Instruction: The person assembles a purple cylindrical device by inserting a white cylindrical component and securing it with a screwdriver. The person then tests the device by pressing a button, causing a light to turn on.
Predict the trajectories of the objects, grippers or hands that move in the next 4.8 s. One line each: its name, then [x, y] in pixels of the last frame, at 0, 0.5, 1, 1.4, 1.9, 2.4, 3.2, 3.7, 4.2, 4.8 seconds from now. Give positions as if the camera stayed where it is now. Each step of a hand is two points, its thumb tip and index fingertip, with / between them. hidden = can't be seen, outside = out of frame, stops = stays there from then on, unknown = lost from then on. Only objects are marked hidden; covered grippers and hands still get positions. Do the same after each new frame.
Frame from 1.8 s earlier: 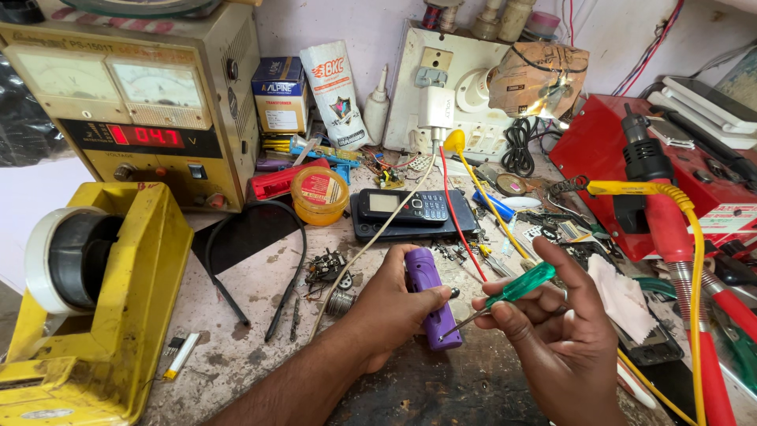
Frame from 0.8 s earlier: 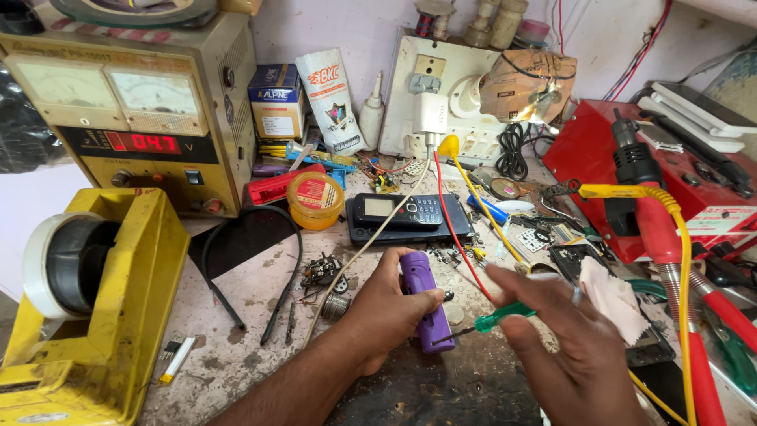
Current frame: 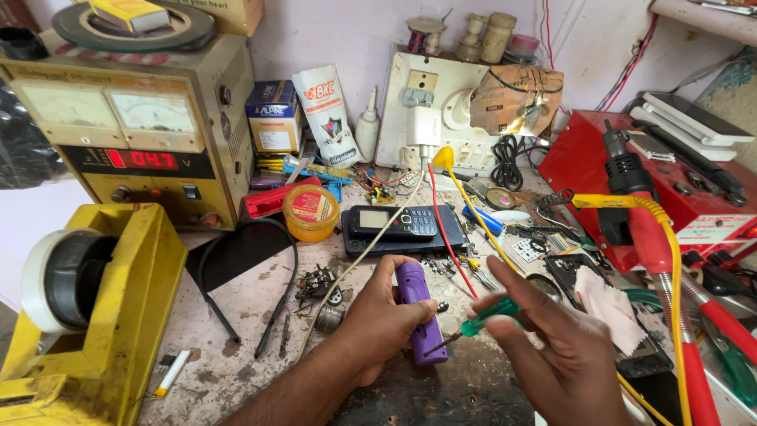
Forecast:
green-handled screwdriver: [475, 324] [473, 329] [470, 328] [468, 334] [468, 338] [459, 331] [460, 346] [453, 349] [445, 350] [436, 358]
right hand: [488, 331]/[494, 265] [478, 335]/[487, 270] [483, 330]/[485, 275] [490, 336]/[489, 282] [480, 346]/[481, 285] [449, 344]/[471, 292] [472, 354]/[466, 303] [465, 353]/[467, 308] [439, 368]/[445, 323] [428, 368]/[432, 338]

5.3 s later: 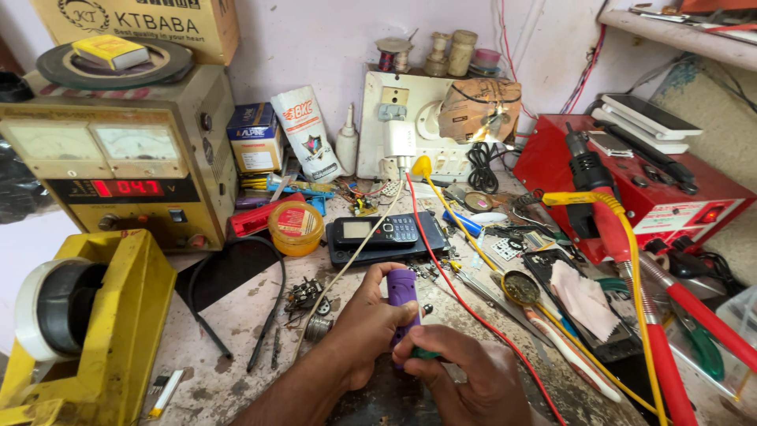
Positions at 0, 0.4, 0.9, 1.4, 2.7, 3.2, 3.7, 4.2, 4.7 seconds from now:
purple cylindrical device: [405, 317] [402, 316] [401, 319] [383, 295] [325, 264] [346, 276] [348, 276] [362, 284] [389, 284]
green-handled screwdriver: [419, 353] [420, 352] [431, 334] [533, 268] [482, 249] [437, 227] [423, 263] [427, 258] [462, 244]
left hand: [416, 306]/[408, 273] [414, 307]/[404, 274] [414, 301]/[402, 273] [390, 273]/[375, 255] [329, 240]/[323, 222] [349, 261]/[345, 239] [353, 262]/[337, 239] [365, 277]/[353, 244] [392, 284]/[386, 238]
right hand: [413, 367]/[417, 330] [410, 363]/[417, 332] [424, 344]/[440, 279] [507, 301]/[523, 256] [465, 267]/[472, 250] [422, 240]/[427, 231] [419, 275]/[422, 266] [419, 271]/[424, 252] [439, 256]/[431, 249]

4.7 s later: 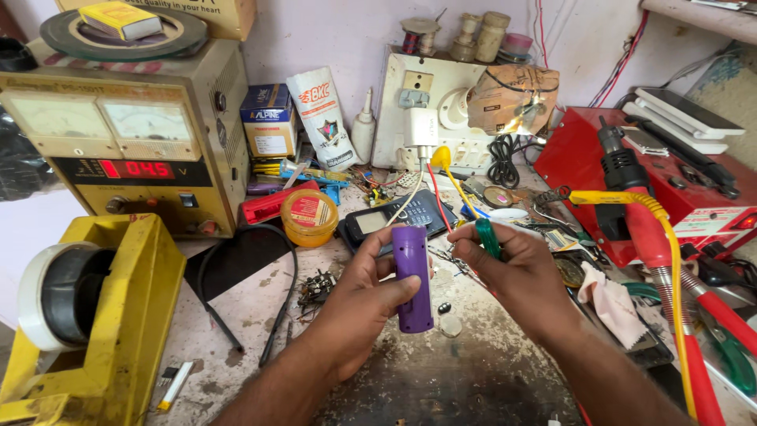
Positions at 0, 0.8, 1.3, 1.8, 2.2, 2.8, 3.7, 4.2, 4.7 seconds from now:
purple cylindrical device: [412, 279] [421, 316] [421, 320] [420, 320] [424, 330] stops
green-handled screwdriver: [488, 240] [454, 279] [482, 246] [466, 259] stops
left hand: [416, 280]/[408, 231] [430, 316]/[440, 277] [427, 316]/[443, 283] [425, 315]/[440, 283] [428, 325]/[445, 297] [432, 321]/[448, 308] [431, 321]/[445, 307] [432, 322]/[444, 309] [433, 322]/[447, 316]
right hand: [464, 252]/[455, 244] [442, 287]/[431, 265] [475, 264]/[504, 205] [453, 272]/[471, 225] [480, 264]/[481, 206] [477, 263]/[468, 211] [473, 260]/[472, 203] [466, 265]/[466, 210] [468, 262]/[466, 206]

